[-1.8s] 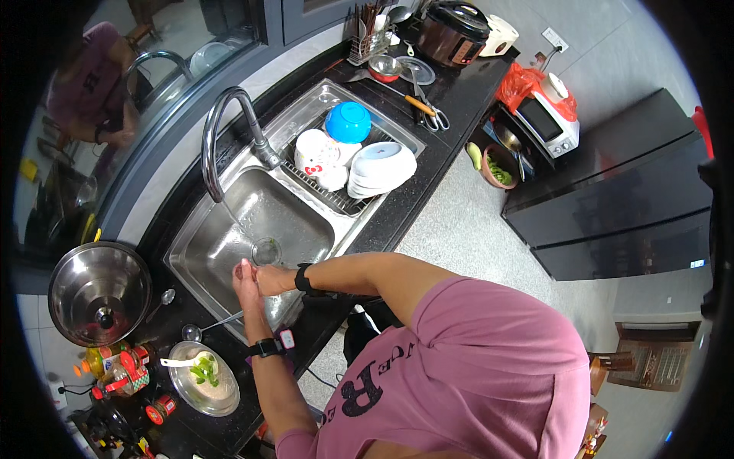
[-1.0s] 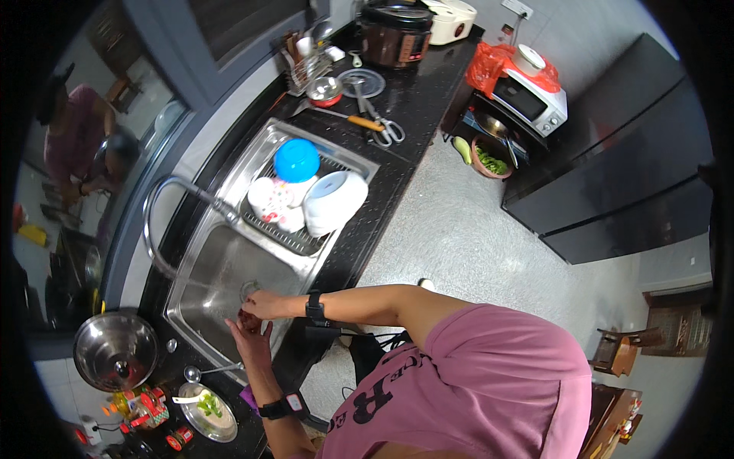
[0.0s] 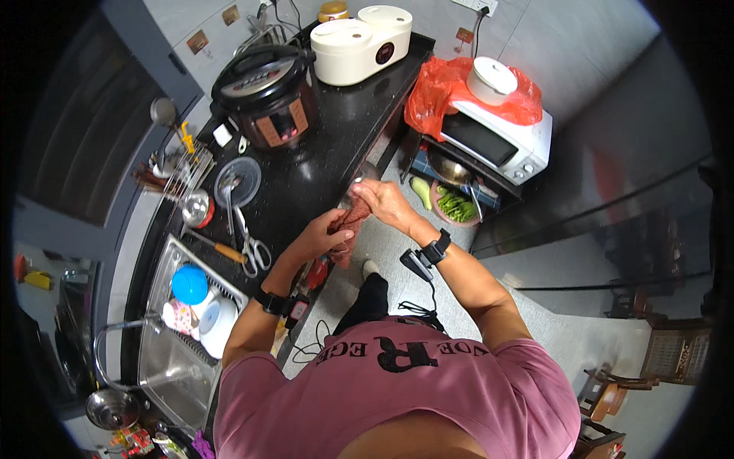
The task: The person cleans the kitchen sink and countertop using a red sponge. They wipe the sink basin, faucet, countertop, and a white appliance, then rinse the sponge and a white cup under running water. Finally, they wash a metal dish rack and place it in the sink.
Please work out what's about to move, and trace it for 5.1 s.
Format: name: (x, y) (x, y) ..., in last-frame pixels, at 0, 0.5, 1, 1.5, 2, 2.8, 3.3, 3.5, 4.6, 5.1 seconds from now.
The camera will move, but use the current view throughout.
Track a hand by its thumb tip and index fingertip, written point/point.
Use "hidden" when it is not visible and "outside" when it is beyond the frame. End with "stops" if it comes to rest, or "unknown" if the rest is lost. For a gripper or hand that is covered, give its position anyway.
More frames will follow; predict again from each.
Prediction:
reddish-brown cleaning cloth: (347, 227) (367, 145) (383, 83) (374, 102) (360, 99) (339, 101) (333, 98) (334, 111) (281, 172) (283, 210)
left hand: (348, 234)/(350, 217) (339, 141)/(339, 136) (364, 105)/(363, 100) (351, 177)/(348, 178) (346, 183)/(344, 184) (347, 190)/(344, 191) (348, 194)/(346, 195) (340, 194)/(339, 195) (293, 250)/(290, 247) (298, 251)/(293, 245)
right hand: (354, 190)/(355, 196) (365, 128)/(360, 136) (382, 97)/(384, 97) (350, 108)/(355, 95) (346, 97)/(344, 93) (323, 108)/(319, 107) (323, 115)/(316, 109) (333, 129)/(326, 122) (267, 185)/(264, 173) (293, 236)/(276, 231)

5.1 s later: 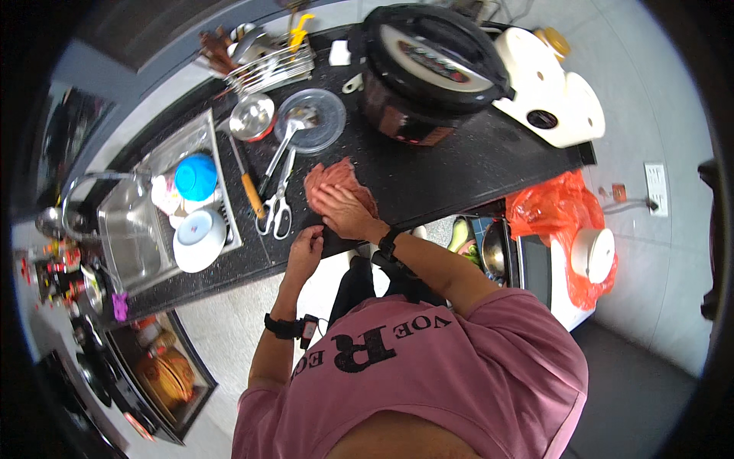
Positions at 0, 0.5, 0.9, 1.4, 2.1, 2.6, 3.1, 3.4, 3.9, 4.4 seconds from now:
reddish-brown cleaning cloth: (337, 187) (447, 154) (431, 177) (360, 199) (394, 112) (423, 31) (405, 36) (443, 51) (353, 36) (464, 80)
left hand: (320, 239)/(320, 228) (327, 246)/(327, 239) (339, 232)/(340, 222) (295, 183)/(304, 173) (373, 112)/(348, 87) (445, 58)/(435, 46) (436, 52)/(433, 40) (459, 85)/(467, 70) (385, 43)/(373, 31) (482, 110)/(485, 92)
right hand: (326, 220)/(315, 202) (438, 173)/(436, 156) (406, 204)/(409, 181) (367, 178)/(351, 173) (370, 74)/(352, 85) (445, 16)/(434, 8) (445, 19)/(433, 12) (443, 17)/(432, 10) (437, 21)/(430, 9) (437, 22)/(428, 9)

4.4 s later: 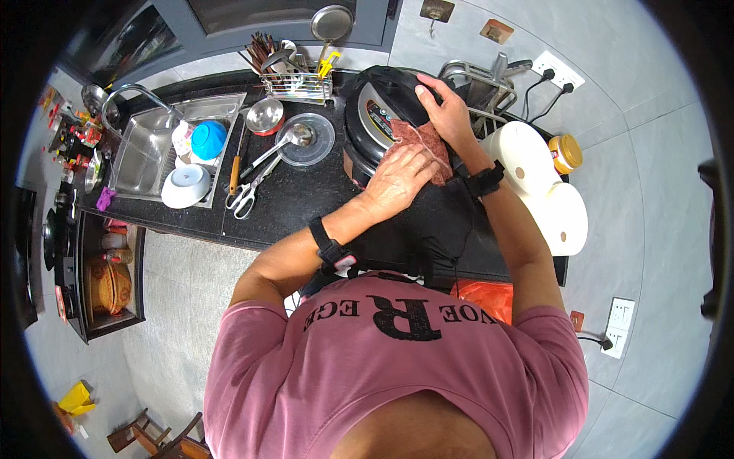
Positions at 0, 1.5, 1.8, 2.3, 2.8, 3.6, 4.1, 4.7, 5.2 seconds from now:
reddish-brown cleaning cloth: (420, 148) (345, 92) (420, 54) (419, 59) (369, 69) (374, 143) (435, 212) (488, 146) (454, 120)
left hand: (425, 180)/(436, 164) (353, 103)/(355, 98) (405, 74)/(409, 68) (409, 55)/(414, 57) (368, 65)/(372, 69) (385, 177)/(390, 164) (438, 198)/(444, 195) (424, 155)/(436, 134) (404, 163)/(420, 144)
right hand: (420, 90)/(422, 78) (416, 104)/(423, 82) (423, 110)/(432, 93) (414, 114)/(433, 100) (414, 113)/(433, 100) (429, 97)/(430, 88) (496, 171)/(471, 151) (506, 142)/(503, 130) (454, 131)/(453, 122)

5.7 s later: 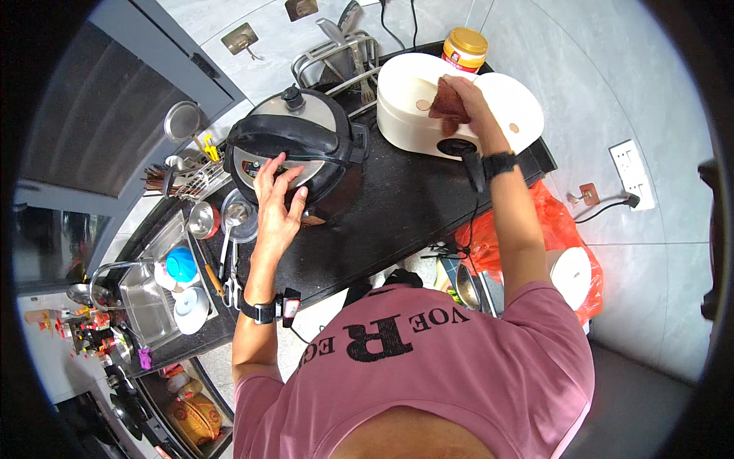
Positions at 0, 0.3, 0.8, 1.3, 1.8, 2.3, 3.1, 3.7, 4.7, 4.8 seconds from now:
reddish-brown cleaning cloth: (448, 103) (456, 110) (315, 300) (167, 362) (153, 327) (154, 310) (158, 327) (163, 305) (160, 308) (154, 304)
white plastic rice paddle: (427, 78) (429, 80) (244, 254) (144, 343) (140, 306) (153, 292) (168, 293) (161, 309) (166, 296) (168, 295)
left hand: (303, 191)/(301, 170) (300, 224)/(294, 203) (278, 323)/(274, 306) (220, 416)/(218, 407) (169, 390)/(171, 384) (154, 318)/(155, 317) (152, 322)/(153, 319) (158, 303)/(162, 296) (151, 304)/(156, 303) (150, 302)/(156, 300)
right hand: (449, 81)/(440, 93) (447, 96)/(456, 96) (279, 277)/(282, 277) (151, 354)/(155, 358) (142, 319)/(146, 325) (152, 302)/(152, 309) (171, 296)/(174, 297) (157, 309)/(163, 312) (166, 299)/(175, 300) (169, 297)/(176, 300)

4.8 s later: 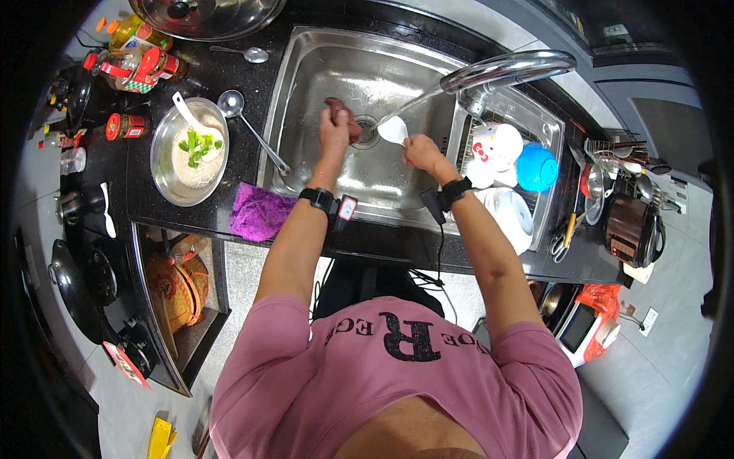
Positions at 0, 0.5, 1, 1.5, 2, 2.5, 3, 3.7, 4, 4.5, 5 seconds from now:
reddish-brown cleaning cloth: (343, 118) (369, 121) (362, 137) (366, 134) (362, 129) (362, 146) (321, 161) (325, 163) (325, 173) (345, 185) (342, 170)
white plastic rice paddle: (395, 132) (378, 139) (376, 149) (376, 126) (378, 118) (390, 109) (393, 98) (657, 217) (658, 183) (624, 162) hidden
left hand: (345, 111)/(344, 113) (368, 117)/(372, 123) (372, 129)/(369, 134) (373, 135)/(378, 133) (370, 128)/(369, 132) (364, 146)/(370, 144) (332, 155)/(332, 153) (331, 160)/(328, 147) (326, 160)/(330, 155) (344, 174)/(348, 164) (346, 168)/(341, 156)
right hand: (403, 139)/(406, 151) (385, 141)/(388, 149) (380, 149)/(381, 158) (384, 140)/(386, 149) (374, 116)/(374, 122) (400, 102)/(399, 105) (391, 104)/(393, 106) (661, 228)/(661, 228) (663, 194)/(664, 194) (627, 168)/(627, 165) (632, 219)/(627, 223)

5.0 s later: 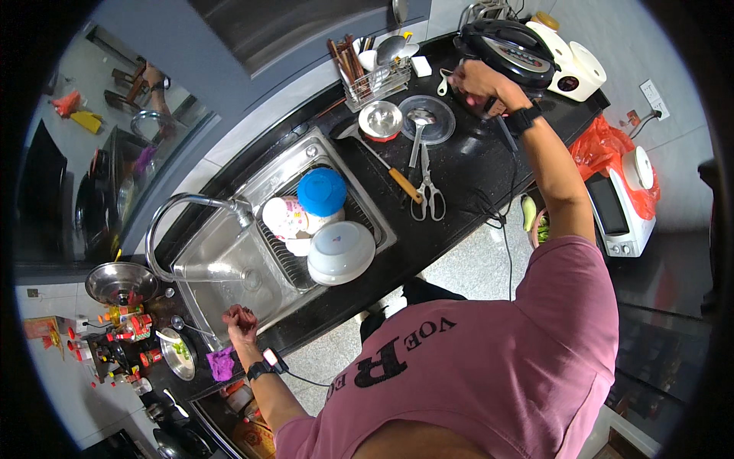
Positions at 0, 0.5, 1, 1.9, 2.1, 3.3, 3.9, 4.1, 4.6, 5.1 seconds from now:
reddish-brown cleaning cloth: (239, 317) (242, 315) (242, 298) (263, 306) (255, 305) (262, 270) (253, 275) (257, 285) stops
white soup spoon: (170, 339) (170, 339) (170, 339) (181, 339) (176, 343) (235, 285) (246, 285) (243, 295) (239, 284) (243, 286)
left hand: (237, 315)/(234, 309) (238, 310)/(236, 306) (243, 300)/(239, 300) (172, 345)/(173, 345) (176, 359)/(174, 353) (241, 294)/(243, 293) (252, 292)/(249, 297) (246, 299)/(244, 305) (243, 292)/(249, 294) (245, 296)/(250, 300)
right hand: (448, 79)/(457, 88) (361, 237)/(367, 239) (250, 304)/(244, 290) (261, 307)/(259, 299) (253, 304)/(251, 299) (255, 254)/(258, 254) (250, 275)/(244, 270) (251, 286)/(243, 284) (252, 272)/(253, 271) (253, 278)/(250, 269)

